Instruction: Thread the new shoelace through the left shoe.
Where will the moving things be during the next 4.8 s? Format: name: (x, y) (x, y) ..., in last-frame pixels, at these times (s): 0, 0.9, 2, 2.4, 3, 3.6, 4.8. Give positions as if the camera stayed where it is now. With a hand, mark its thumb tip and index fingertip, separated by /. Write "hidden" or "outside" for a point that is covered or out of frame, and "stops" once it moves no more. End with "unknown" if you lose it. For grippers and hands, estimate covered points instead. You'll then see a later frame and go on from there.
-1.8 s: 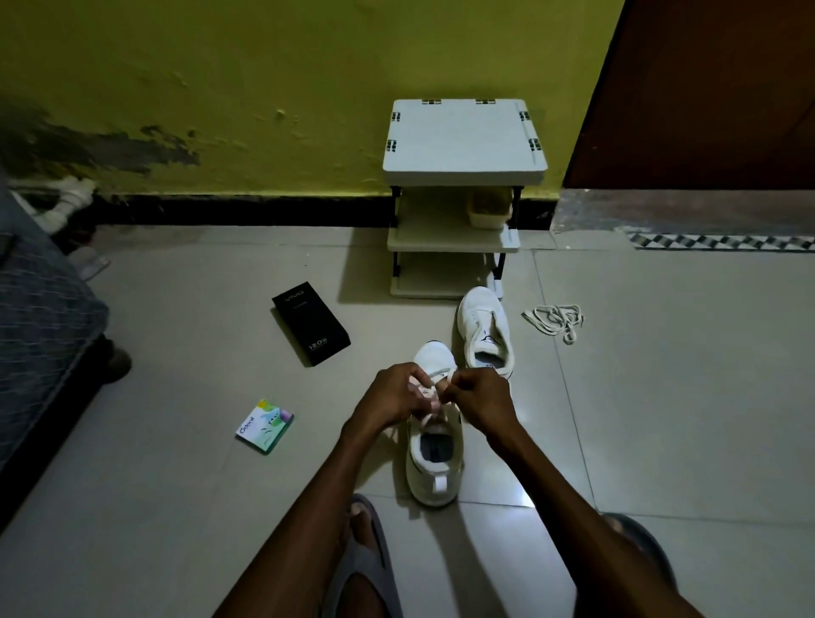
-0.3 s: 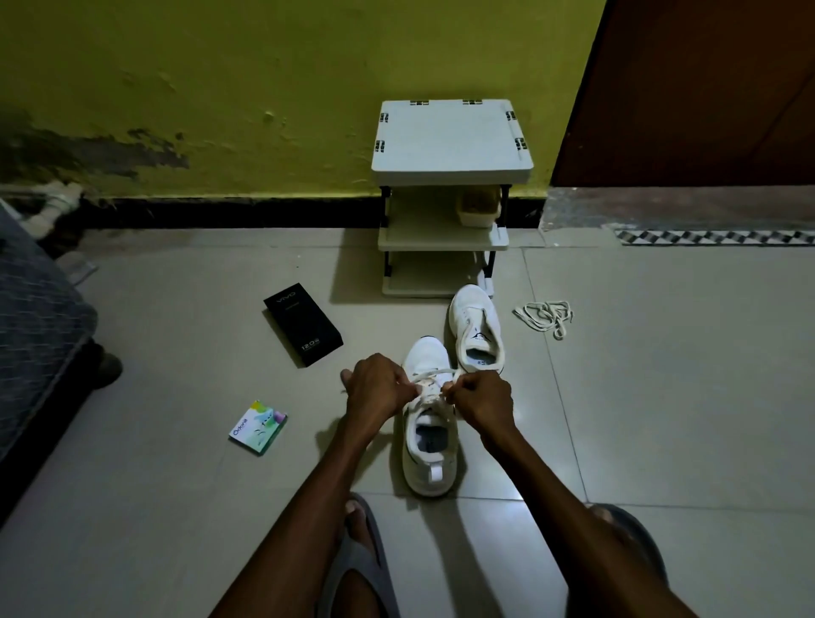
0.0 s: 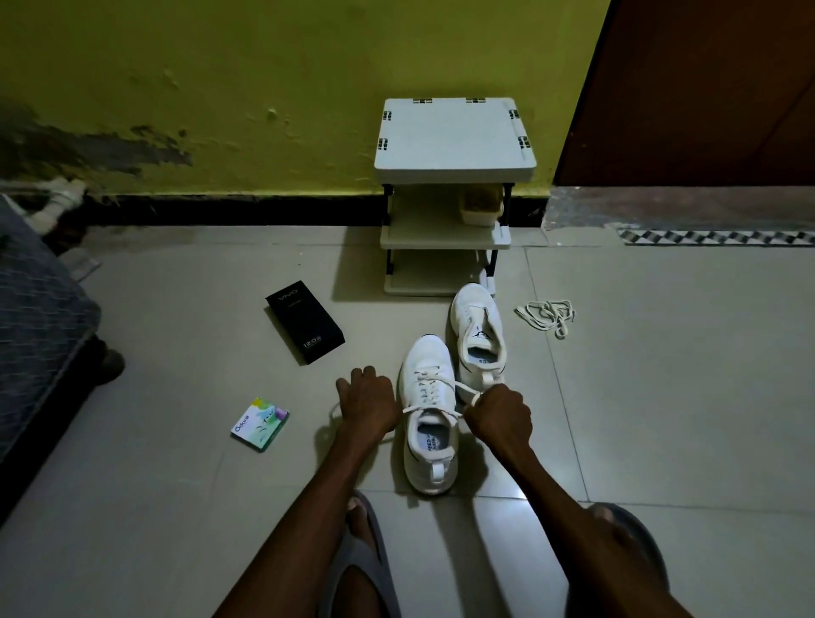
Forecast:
white shoelace: (432, 394) (431, 394) (436, 381) (440, 381) (435, 384) (427, 375) (425, 381)
left hand: (389, 402)/(385, 393) (415, 404)/(413, 406) (440, 389)/(442, 364) (437, 398)/(449, 373) (432, 400)/(440, 377) (415, 394)/(430, 370) (420, 382)/(420, 381)
right hand: (462, 405)/(482, 404) (458, 411)/(464, 418) (450, 373)/(446, 377) (454, 390)/(449, 379) (433, 399)/(454, 370) (439, 412)/(426, 386) (438, 394)/(440, 402)

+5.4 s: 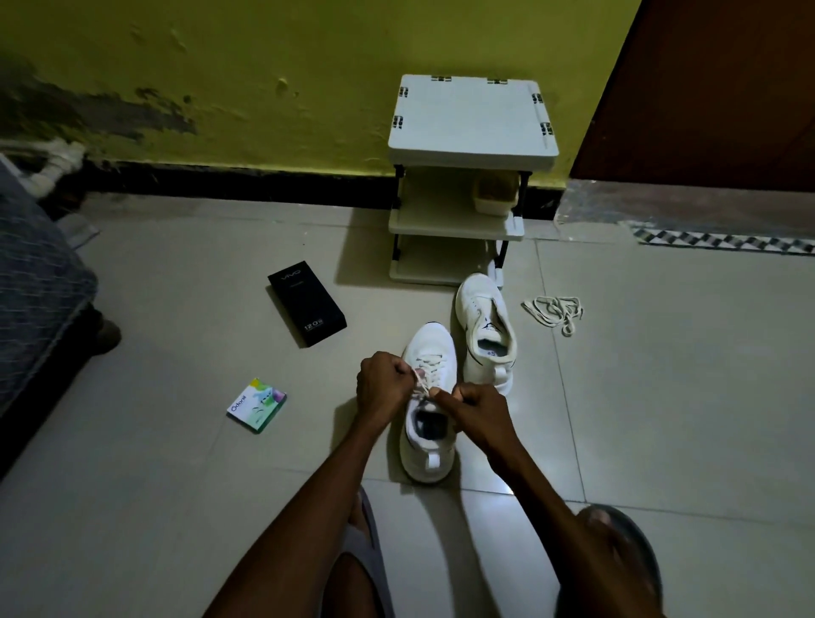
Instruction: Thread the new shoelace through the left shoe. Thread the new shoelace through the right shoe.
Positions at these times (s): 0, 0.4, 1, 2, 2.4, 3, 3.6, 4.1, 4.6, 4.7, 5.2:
white left sneaker: (428, 405) (428, 405) (428, 405) (426, 391) (411, 332) (409, 323) stops
white right sneaker: (485, 333) (485, 333) (485, 333) (485, 333) (485, 333) (490, 326) (502, 385) (494, 396) (486, 415) stops
white shoelace: (425, 378) (425, 380) (427, 384) (424, 375) (408, 317) (411, 309) stops
left hand: (416, 373)/(411, 380) (419, 367)/(406, 380) (411, 365)/(399, 366) (426, 389)/(408, 375) (408, 325)/(397, 318) (464, 316)/(462, 292) (495, 376)/(491, 361) (500, 352)/(501, 330) (514, 345)/(509, 329) (519, 338)/(513, 327) (530, 326)/(530, 323)
right hand: (434, 390)/(460, 419) (445, 380)/(455, 409) (463, 386)/(454, 396) (436, 394)/(438, 377) (417, 334)/(424, 313) (503, 321)/(506, 298) (517, 399)/(513, 374) (512, 386)/(511, 362) (575, 323)/(572, 324) (592, 318)/(589, 317) (575, 318)/(578, 322)

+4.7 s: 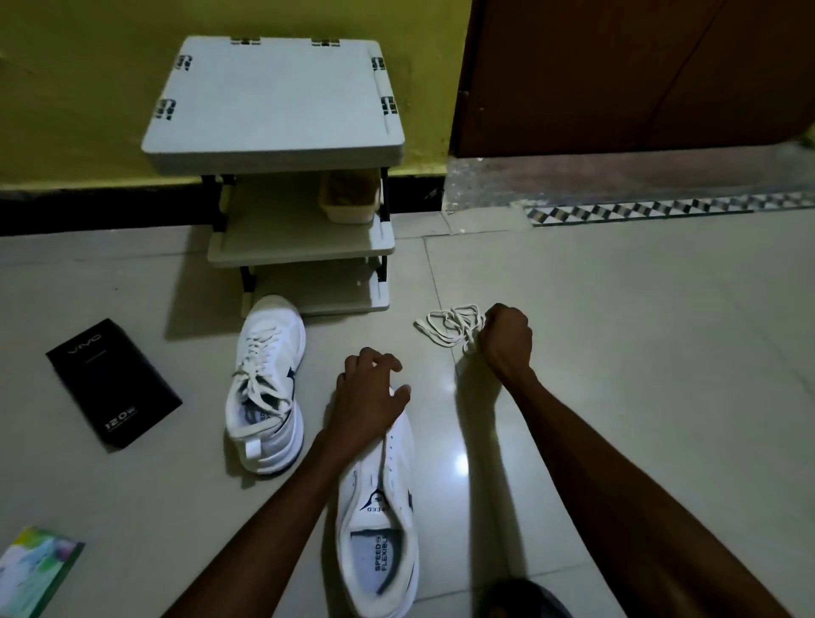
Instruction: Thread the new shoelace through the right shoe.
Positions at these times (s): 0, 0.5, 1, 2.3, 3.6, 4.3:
white shoelace: (452, 326) (445, 332) (448, 358) (468, 441) (448, 474) (448, 494)
left hand: (407, 382)/(399, 365) (416, 366)/(417, 361) (455, 380)/(456, 376) (465, 371)/(464, 411) (390, 408)/(403, 433) (386, 408)/(382, 437)
right hand: (491, 333)/(488, 333) (473, 335)/(477, 340) (471, 364)/(466, 375) (462, 407)/(469, 427) (427, 432)/(425, 410) (408, 431)/(405, 459)

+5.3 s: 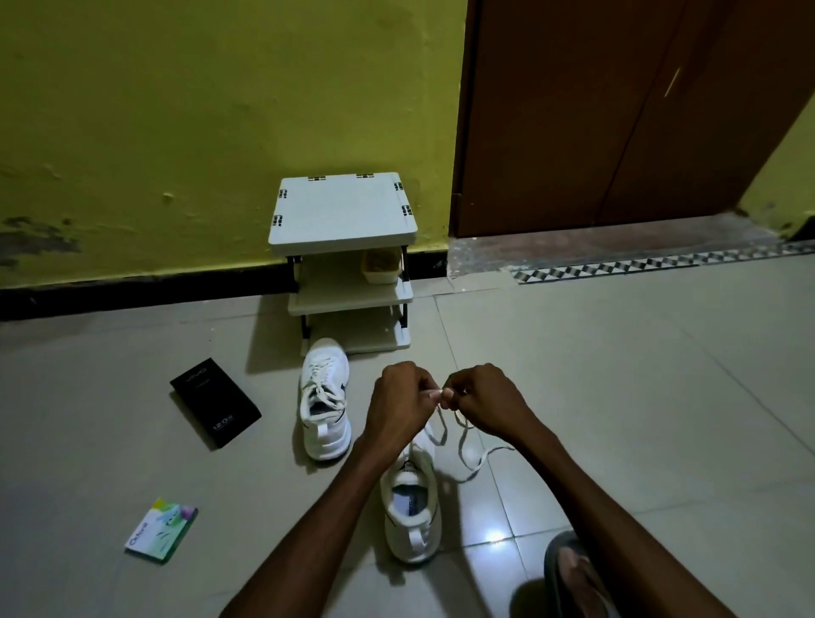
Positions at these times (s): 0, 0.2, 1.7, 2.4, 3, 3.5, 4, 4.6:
white shoelace: (456, 427) (438, 382) (456, 408) (403, 369) (433, 395) (433, 397) (421, 388) (417, 382)
left hand: (440, 391)/(440, 396) (382, 353)/(392, 355) (447, 393)/(452, 389) (347, 332)/(355, 332) (436, 374)/(428, 375) (441, 376)/(435, 373) (433, 363)/(422, 364) (418, 345)/(418, 344)
right hand: (445, 393)/(448, 409) (472, 405)/(471, 419) (459, 401)/(460, 416) (490, 438)/(485, 448) (456, 377)/(444, 370) (428, 376)/(437, 377) (424, 359)/(425, 387) (421, 349)/(421, 377)

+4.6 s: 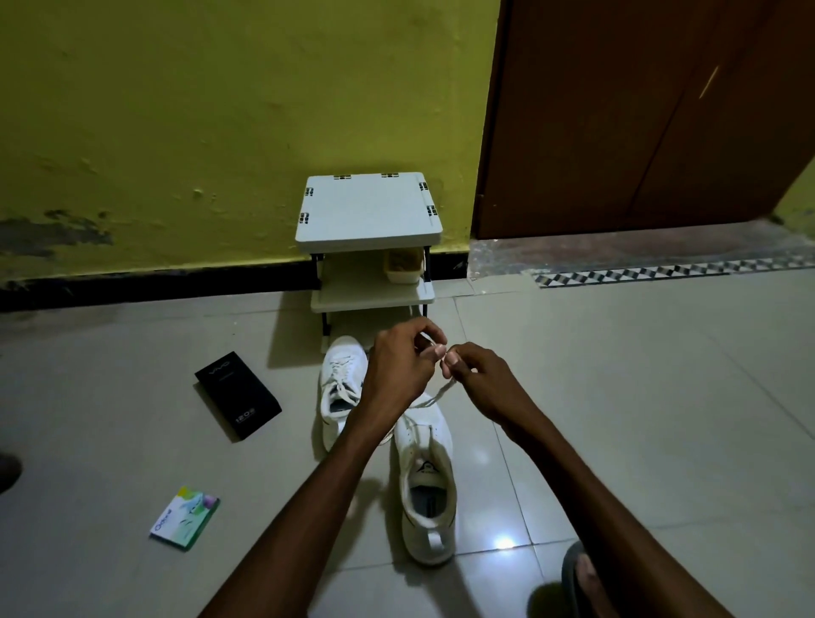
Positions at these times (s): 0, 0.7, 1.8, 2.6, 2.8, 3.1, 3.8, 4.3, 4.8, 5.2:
white shoelace: (442, 384) (427, 357) (461, 411) (427, 357) (431, 360) (432, 360) (490, 441) (473, 444) (509, 464) (505, 457)
left hand: (443, 346)/(444, 345) (336, 297)/(346, 296) (441, 379)/(447, 376) (366, 326)/(374, 325) (370, 330)/(377, 329) (362, 323)/(367, 318) (452, 373)/(446, 365) (426, 393)/(432, 392) (414, 442)/(406, 442) (407, 442)/(409, 433)
right hand: (447, 350)/(446, 378) (502, 404)/(502, 421) (451, 368)/(459, 397) (515, 411)/(507, 425) (515, 421)/(510, 434) (515, 423)/(514, 436) (491, 401)/(479, 386) (443, 401)/(448, 404) (429, 434)/(425, 433) (415, 435)/(417, 434)

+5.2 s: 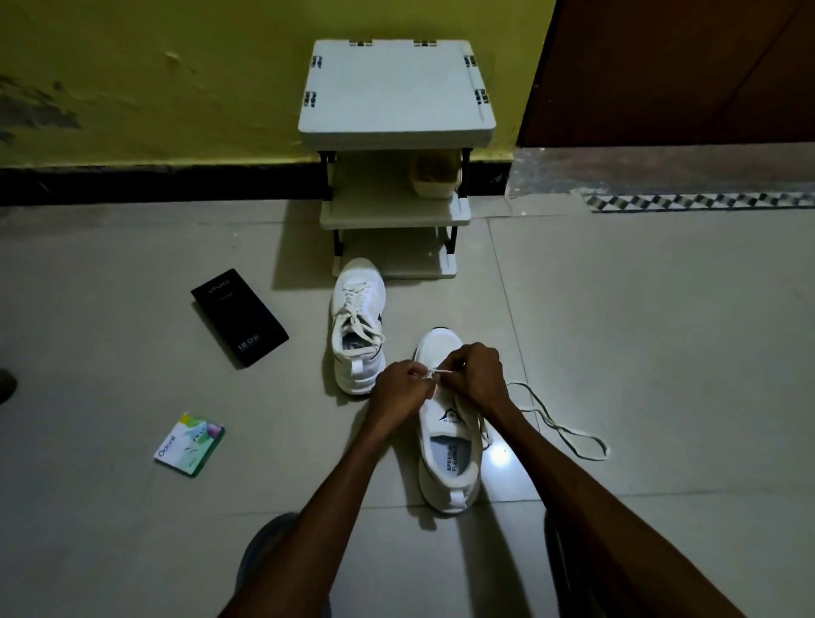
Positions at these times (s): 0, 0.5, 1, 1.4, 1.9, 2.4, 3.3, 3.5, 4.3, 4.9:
white right sneaker: (447, 422) (442, 417) (442, 419) (442, 418) (444, 421) (445, 421) (451, 422) (453, 421) (455, 425) (458, 435)
white shoelace: (541, 413) (541, 410) (540, 408) (541, 408) (541, 409) (541, 408) (508, 402) (421, 332) (436, 299) (486, 384)
left hand: (430, 388)/(432, 377) (425, 388)/(435, 376) (429, 377)/(433, 372) (427, 387)/(433, 377) (425, 390)/(429, 372) (428, 392)/(433, 369) (391, 278)/(398, 281) (384, 228)/(388, 227) (422, 206)/(429, 221) (469, 339)/(467, 348)
right hand: (439, 379)/(441, 378) (433, 372)/(434, 374) (442, 373)/(444, 387) (437, 373)/(437, 386) (446, 377)/(439, 380) (442, 373)/(449, 380) (443, 392)/(455, 402) (443, 394)/(459, 403) (442, 405)/(471, 403) (477, 344)/(468, 363)

